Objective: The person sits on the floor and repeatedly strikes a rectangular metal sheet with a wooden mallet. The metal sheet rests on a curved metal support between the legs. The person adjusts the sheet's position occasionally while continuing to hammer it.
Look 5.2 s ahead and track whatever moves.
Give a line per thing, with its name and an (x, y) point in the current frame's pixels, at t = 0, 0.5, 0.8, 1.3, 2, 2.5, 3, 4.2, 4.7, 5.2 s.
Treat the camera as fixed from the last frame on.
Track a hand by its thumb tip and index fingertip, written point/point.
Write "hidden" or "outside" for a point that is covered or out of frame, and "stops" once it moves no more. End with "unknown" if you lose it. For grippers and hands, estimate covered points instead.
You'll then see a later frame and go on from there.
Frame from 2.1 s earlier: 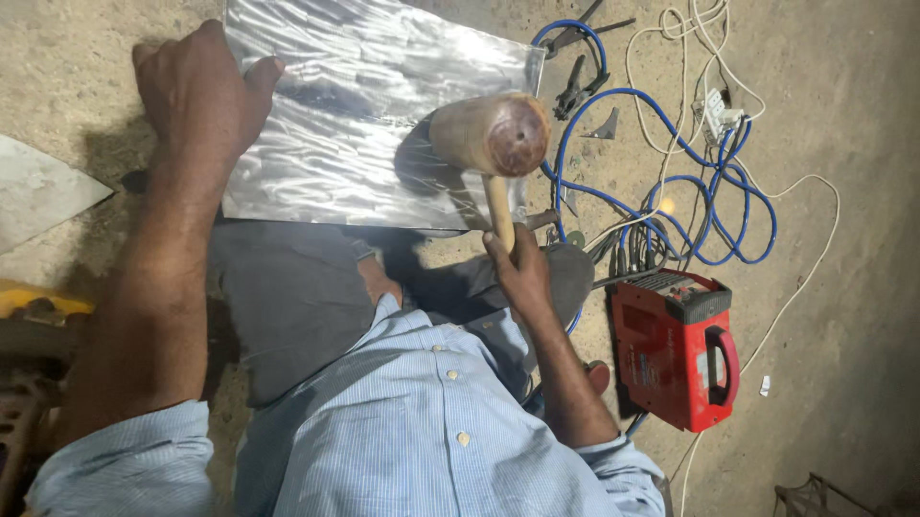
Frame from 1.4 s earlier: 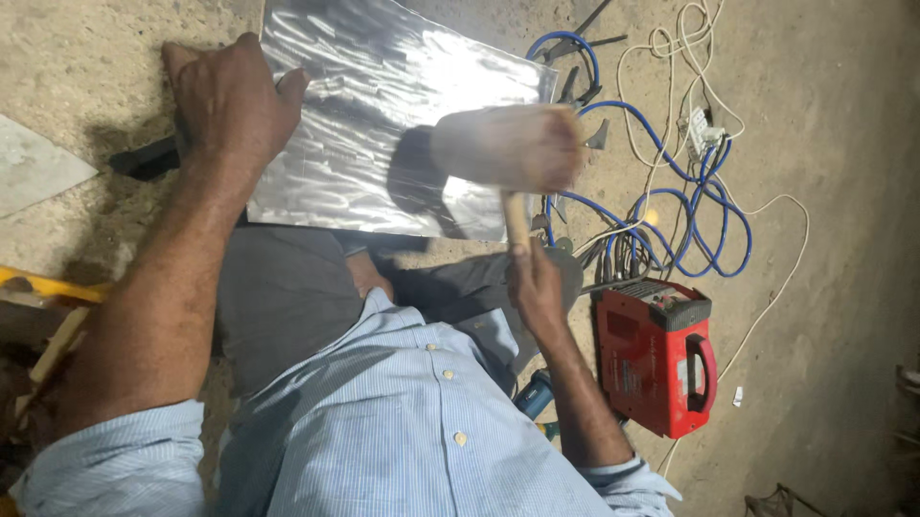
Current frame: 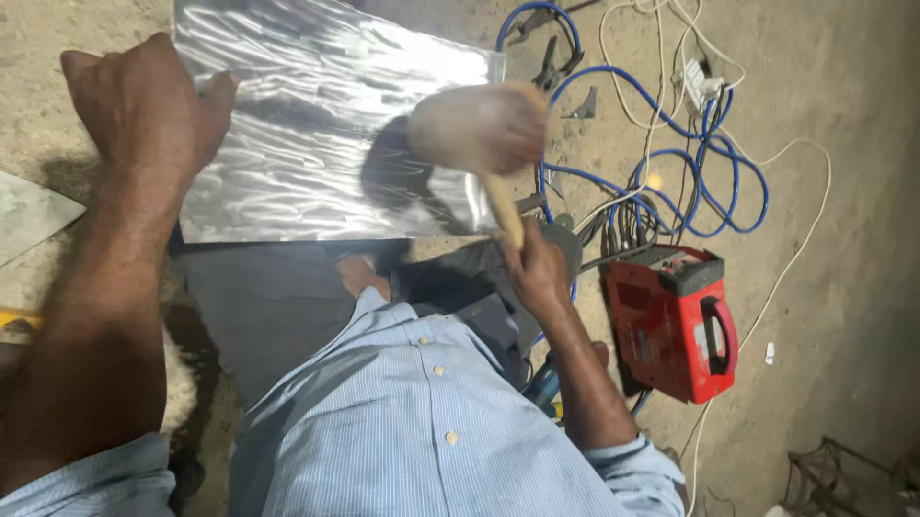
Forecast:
wooden mallet: (482, 141) (454, 144) (595, 138) (558, 135) (479, 127) (492, 135) (474, 208) (490, 210) (472, 215) (485, 211)
rectangular shiny metal sheet: (333, 126) (348, 125) (339, 132) (326, 143) (306, 114) (332, 108) (363, 91) stops
left hand: (221, 93)/(172, 87) (225, 97)/(178, 94) (230, 99)/(182, 85) (229, 101)/(179, 96) (150, 76)/(92, 66) (160, 76)/(110, 69) (293, 117)/(247, 26) (394, 260)/(365, 175) (364, 137)/(315, 38) (334, 183)/(279, 87)
right hand: (505, 228)/(517, 222) (493, 235)/(515, 220) (528, 242)/(529, 221) (512, 232)/(511, 218) (505, 234)/(509, 238) (501, 243)/(514, 236) (486, 292)/(503, 291) (491, 287)/(505, 280) (479, 290)/(495, 286) (490, 280)/(507, 278)

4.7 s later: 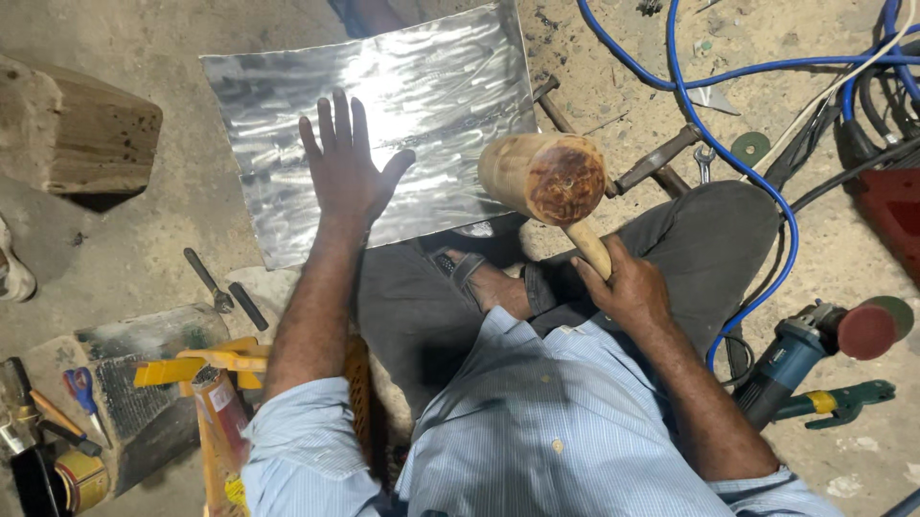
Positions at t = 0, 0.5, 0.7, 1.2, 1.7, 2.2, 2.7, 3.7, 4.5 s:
wooden mallet: (548, 187) (560, 178) (556, 176) (552, 180) (544, 179) (550, 177) (560, 163) (512, 147) (672, 77)
rectangular shiny metal sheet: (377, 141) (377, 141) (377, 141) (377, 141) (377, 141) (377, 141) (366, 124) (385, 138) (398, 144)
left hand: (414, 160)/(352, 105) (399, 209)/(344, 154) (402, 202)/(332, 151) (448, 184)/(396, 133) (504, 242)/(468, 171) (478, 207)/(433, 143) (283, 147)/(204, 121) (302, 152)/(274, 153) (309, 154)/(282, 148)
right hand: (576, 263)/(601, 254) (585, 251)/(611, 242) (584, 252)/(610, 241) (583, 256)/(610, 246) (572, 254)/(597, 244) (574, 253)/(596, 242) (588, 239)/(603, 236) (565, 213)/(577, 209) (582, 217)/(593, 208)

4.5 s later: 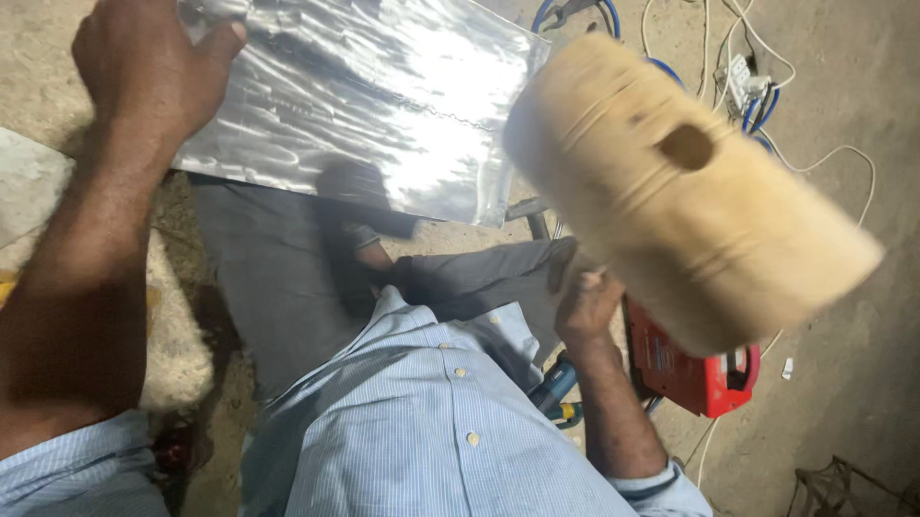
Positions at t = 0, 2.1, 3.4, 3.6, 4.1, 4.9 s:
wooden mallet: (676, 198) (513, 153) (567, 177) (539, 120) (583, 106) (524, 154)
rectangular shiny metal sheet: (359, 98) (357, 52) (387, 101) (382, 110) (365, 100) (349, 89)
left hand: (229, 37)/(182, 0) outside (237, 30)/outside (228, 25)/outside (203, 9)/outside (171, 3)/outside
right hand: (573, 266)/(558, 256) (539, 246)/(543, 244) (544, 244)/(552, 237) (560, 246)/(552, 249) (582, 233)/(571, 234) (539, 227)/(552, 220)

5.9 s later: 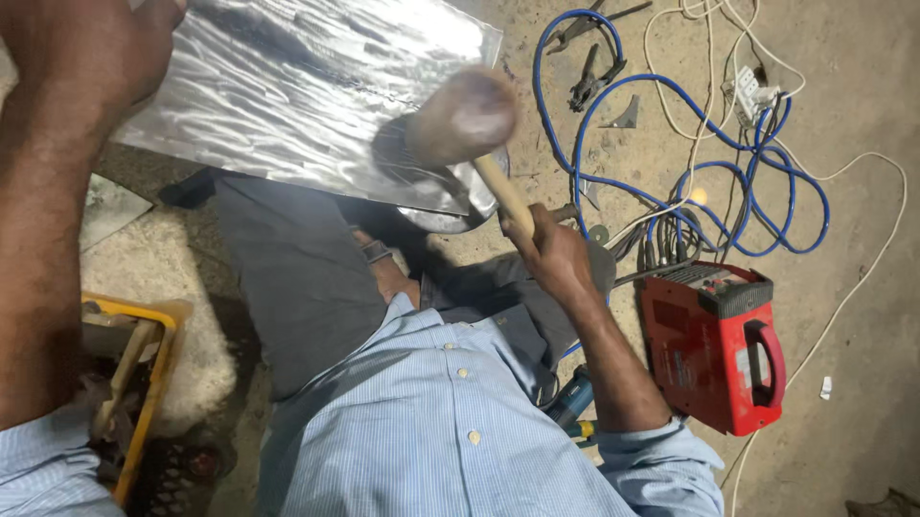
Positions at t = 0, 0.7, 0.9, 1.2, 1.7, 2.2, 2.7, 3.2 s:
wooden mallet: (467, 129) (687, 119) (557, 157) (707, 103) (773, 144) (784, 182) (807, 171) (784, 182)
rectangular shiny metal sheet: (309, 83) (308, 72) (333, 69) (325, 58) (331, 51) (304, 40) (294, 31) (287, 35)
left hand: (172, 15)/outside (175, 18)/outside (176, 26)/(141, 3) (172, 25)/outside (166, 4)/outside outside outside outside
right hand: (512, 225)/(531, 223) (594, 242)/(589, 242) (541, 230)/(556, 220) (597, 239)/(595, 234) (613, 243)/(612, 232) (614, 259)/(613, 243) (625, 253)/(627, 234) (605, 239)/(608, 223)

